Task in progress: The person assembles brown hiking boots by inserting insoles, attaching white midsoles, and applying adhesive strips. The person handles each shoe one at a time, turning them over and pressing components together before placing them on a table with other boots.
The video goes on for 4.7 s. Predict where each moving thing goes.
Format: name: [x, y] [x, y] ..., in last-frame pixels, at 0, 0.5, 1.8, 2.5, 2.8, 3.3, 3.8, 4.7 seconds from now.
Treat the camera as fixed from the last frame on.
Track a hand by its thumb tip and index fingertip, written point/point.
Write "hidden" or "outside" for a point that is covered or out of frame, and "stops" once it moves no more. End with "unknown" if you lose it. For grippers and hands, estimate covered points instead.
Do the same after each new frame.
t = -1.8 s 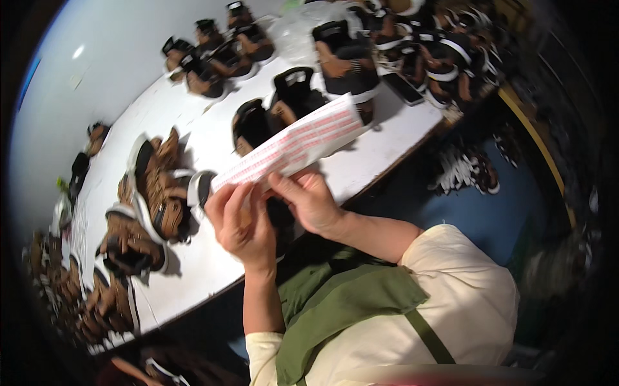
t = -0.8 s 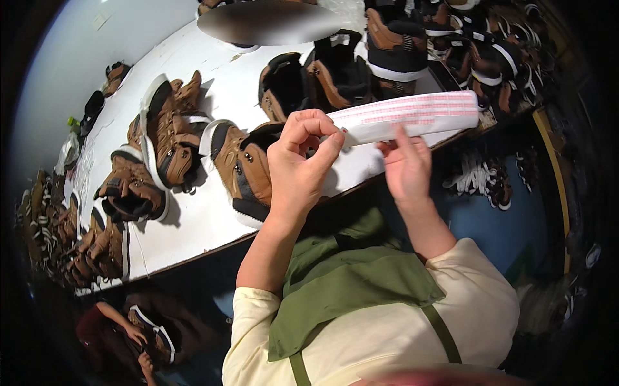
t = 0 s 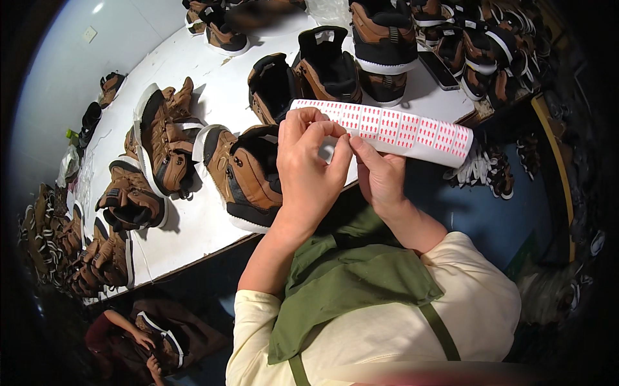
brown hiking boot with white sole: [244, 175] [244, 175] [264, 173] [255, 176] [254, 176] [256, 177] [258, 180] [297, 96]
left hand: [343, 140]/[335, 133] [340, 141]/[335, 134] [213, 163]/[214, 164] [209, 167]/[208, 168] [209, 168]/[208, 170] [212, 168]/[205, 160] [207, 166]/[199, 156] [131, 221]/[138, 136]
right hand: [356, 141]/[358, 122] [373, 132]/[379, 122] [360, 134]/[352, 131] [276, 210]/[277, 183] [274, 213]/[276, 186] [274, 214]/[274, 187] [277, 214]/[277, 187] [363, 200]/[381, 165]

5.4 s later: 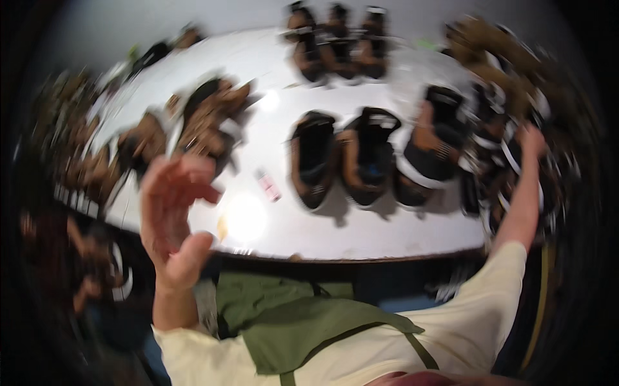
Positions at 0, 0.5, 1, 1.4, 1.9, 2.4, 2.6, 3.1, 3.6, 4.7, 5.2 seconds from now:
brown hiking boot with white sole: [205, 125] [205, 125] [205, 125] [205, 125] [199, 139] [213, 182] [219, 189] [220, 193] [216, 195] stops
right hand: [522, 124]/[526, 127] [524, 108]/[529, 105] [227, 204]/[229, 183] [216, 157]/[224, 154] [202, 163]/[204, 161] [216, 207]/[216, 200] [220, 207]/[221, 201] [226, 212]/[225, 204] [220, 221]/[223, 209] [217, 227]/[220, 218] [224, 224]/[225, 212]

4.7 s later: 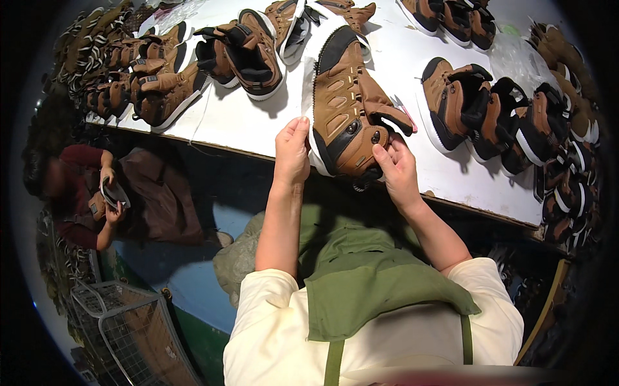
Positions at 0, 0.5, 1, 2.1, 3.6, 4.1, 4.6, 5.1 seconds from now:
brown hiking boot with white sole: [348, 111] [356, 111] [361, 107] [353, 107] [360, 99] [357, 93] [352, 77] [341, 76]
left hand: [302, 115]/[315, 118] [308, 120]/[320, 126] [314, 125]/[327, 131] [311, 123]/[327, 123] [361, 157]/[341, 120] [365, 154]/[340, 130] [365, 138]/[331, 125] [348, 139]/[320, 131]
right hand: [376, 145]/[371, 135] [389, 143]/[378, 131] [409, 119]/[390, 111] [408, 121]/[390, 111] [375, 92]/[376, 76] [360, 83]/[358, 68] [352, 61]/[322, 43] [310, 65]/[298, 55]

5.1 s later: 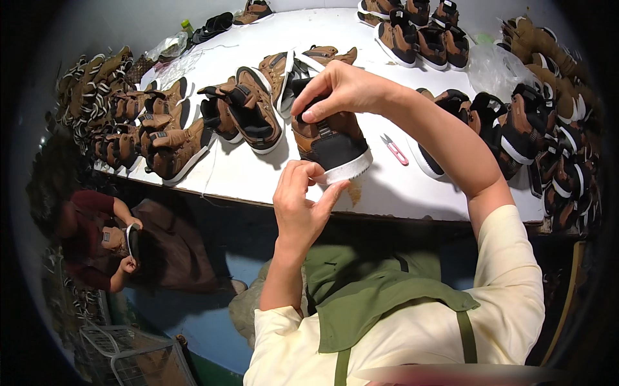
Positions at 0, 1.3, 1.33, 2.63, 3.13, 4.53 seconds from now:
brown hiking boot with white sole: [331, 132] [317, 135] [316, 135] [304, 157] [315, 157] [331, 161]
left hand: [345, 182]/[320, 178] [340, 174]/[325, 181] [338, 175]/[323, 182] [304, 211]/[294, 212] [310, 212]/[301, 213] [305, 206]/[295, 211]
right hand: [305, 123]/[294, 114] [285, 113]/[280, 109] [282, 114]/[278, 110] [342, 168]/[330, 156] [340, 197]/[341, 169] [332, 200]/[330, 193]

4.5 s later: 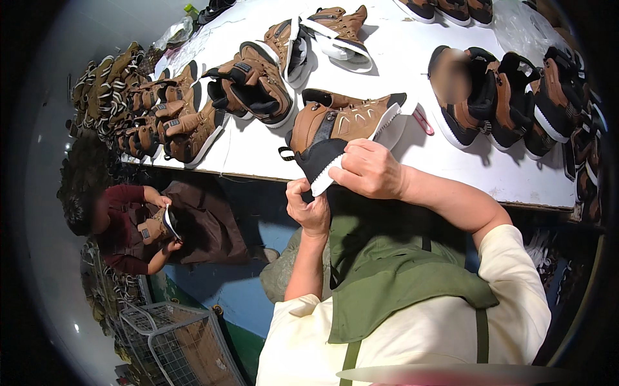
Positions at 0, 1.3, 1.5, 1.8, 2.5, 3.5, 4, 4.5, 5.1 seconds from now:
brown hiking boot with white sole: [340, 133] [362, 132] [359, 131] [343, 127] [344, 127] [362, 131] [363, 143] [352, 139] [348, 132]
left hand: [318, 181]/[307, 188] [337, 180]/[331, 186] [331, 179]/[321, 181] [331, 170]/[317, 169] [349, 179]/[351, 177] [344, 156]/[350, 146] [326, 147]/[338, 143] [307, 154]/[300, 145] [361, 169]/[350, 162]
right hand: [341, 178]/[337, 171] [386, 145]/[383, 141] [379, 140]/[376, 136] [365, 131]/[364, 128] [365, 106]/[366, 114] [391, 126]/[375, 123] [392, 152]/[387, 147] [380, 157]/[368, 139] [374, 156]/[366, 143]

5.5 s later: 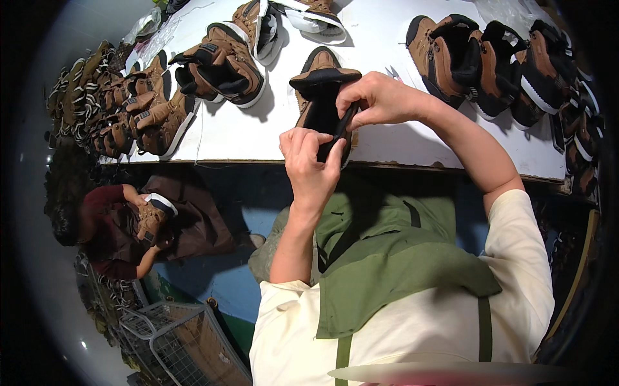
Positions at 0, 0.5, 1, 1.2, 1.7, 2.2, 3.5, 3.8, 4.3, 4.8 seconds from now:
brown hiking boot with white sole: [324, 104] [324, 105] [326, 107] [327, 107] [332, 106] [330, 101] [325, 102] [338, 103] [351, 107] [355, 106]
left hand: [338, 142]/[327, 140] [333, 152]/[326, 134] [340, 147]/[332, 133] [340, 151]/[331, 132] [323, 142]/[344, 102] [342, 136]/[330, 104] [361, 133]/[345, 100] [366, 142]/[365, 125] [402, 140]/[398, 116] [413, 148]/[410, 126]
right hand: [352, 128]/[345, 116] [353, 133]/[336, 121] [342, 125]/[344, 121] [339, 118]/[346, 121] [352, 123]/[352, 100] [359, 128]/[365, 115] [345, 72]/[330, 44] [335, 53]/[338, 51] [368, 45]/[363, 59] [379, 47]/[372, 60]

